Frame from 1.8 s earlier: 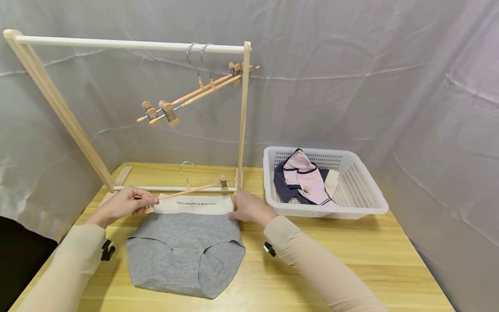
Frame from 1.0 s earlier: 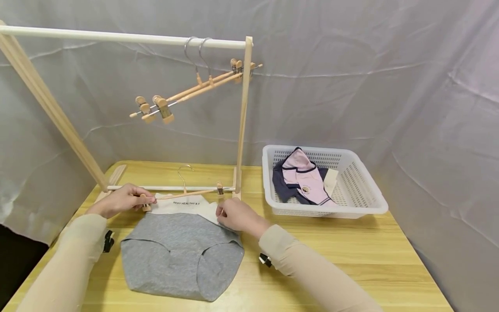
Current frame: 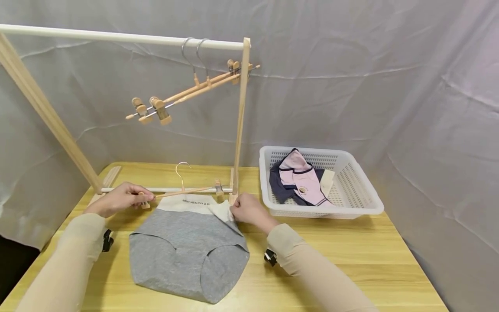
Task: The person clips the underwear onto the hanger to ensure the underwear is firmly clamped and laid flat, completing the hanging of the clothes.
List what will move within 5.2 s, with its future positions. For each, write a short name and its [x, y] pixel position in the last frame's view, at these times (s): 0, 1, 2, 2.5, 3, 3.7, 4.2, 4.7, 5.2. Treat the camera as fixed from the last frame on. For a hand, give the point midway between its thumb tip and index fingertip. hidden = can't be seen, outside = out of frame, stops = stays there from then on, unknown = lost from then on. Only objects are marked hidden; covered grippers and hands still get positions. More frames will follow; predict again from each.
gray underwear with white waistband: [189, 247] [190, 246] [188, 244] [188, 245] [189, 245] [188, 248] [184, 249] [181, 252] [179, 253]
wooden clip hanger: [183, 192] [177, 191] [198, 199] [205, 200] stops
left hand: [155, 198] [149, 200] [171, 196] [179, 194] [172, 195] [158, 210] [150, 213] [154, 204] [157, 203]
right hand: [236, 211] [231, 204] [227, 195] [233, 201] [229, 203] [219, 202] [211, 201] [174, 196] [168, 194]

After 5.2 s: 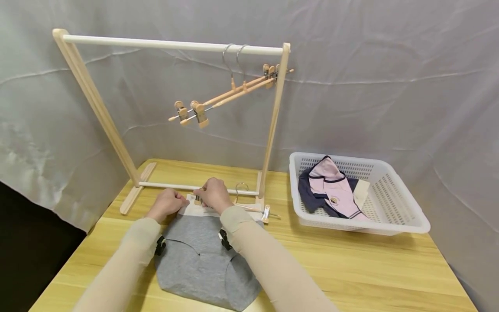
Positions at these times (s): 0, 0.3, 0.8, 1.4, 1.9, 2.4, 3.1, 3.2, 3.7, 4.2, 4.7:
wooden clip hanger: [235, 205] [236, 202] [235, 198] [236, 195] [236, 195] [235, 196] [239, 201] [239, 200] [233, 196] stops
right hand: [198, 195] [200, 188] [201, 184] [202, 180] [201, 181] [201, 181] [206, 184] [205, 183] [197, 182] stops

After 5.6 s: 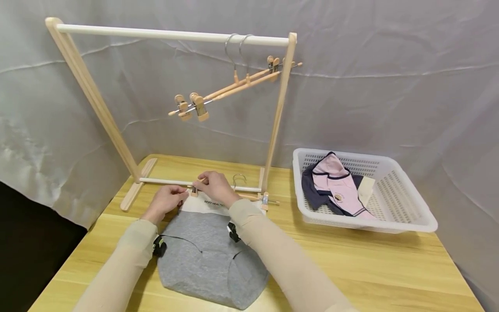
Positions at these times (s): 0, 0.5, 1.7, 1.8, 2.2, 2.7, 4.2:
wooden clip hanger: [236, 195] [228, 192] [231, 194] [232, 195] [227, 197] [220, 197] [200, 199]
left hand: [189, 194] [188, 195] [254, 198] [255, 199] [252, 200] [244, 197] [233, 192]
right hand: [197, 180] [230, 182] [268, 223] [269, 225] [270, 233] [262, 219] [245, 206]

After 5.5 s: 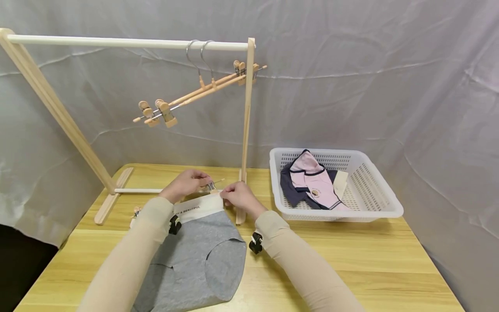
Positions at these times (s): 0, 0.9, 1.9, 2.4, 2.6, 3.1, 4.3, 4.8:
gray underwear with white waistband: [193, 256] [195, 252] [193, 254] [186, 255] [186, 255] [184, 254] [154, 210] [132, 186]
wooden clip hanger: [175, 198] [174, 198] [177, 204] [180, 204] [180, 204] [179, 205] [140, 162] [122, 135]
left hand: [214, 181] [211, 179] [210, 183] [167, 194] [158, 206] [158, 215] [110, 177] [86, 150]
right hand: [223, 196] [221, 191] [224, 195] [230, 185] [232, 179] [247, 152] [244, 132] [245, 132]

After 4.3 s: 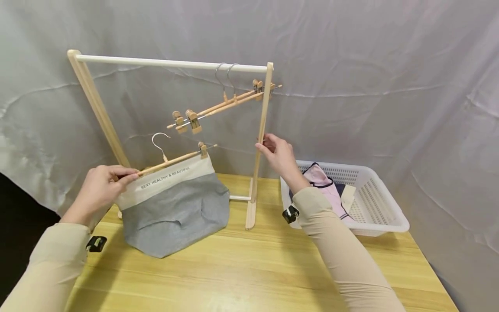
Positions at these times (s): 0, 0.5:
gray underwear with white waistband: [175, 206] [160, 183]
wooden clip hanger: [166, 163] [155, 138]
left hand: [140, 175] [125, 150]

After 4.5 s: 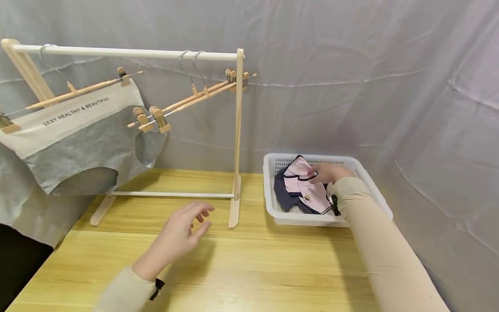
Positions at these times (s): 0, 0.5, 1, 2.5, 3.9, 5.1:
pink underwear with navy trim: [306, 185] [305, 184] [311, 182] [293, 168] [228, 236] [222, 234]
left hand: [214, 216] [244, 233] [251, 235] [255, 192] [200, 214] [188, 225]
right hand: [310, 179] [316, 191] [318, 185] [302, 151] [234, 212] [247, 287]

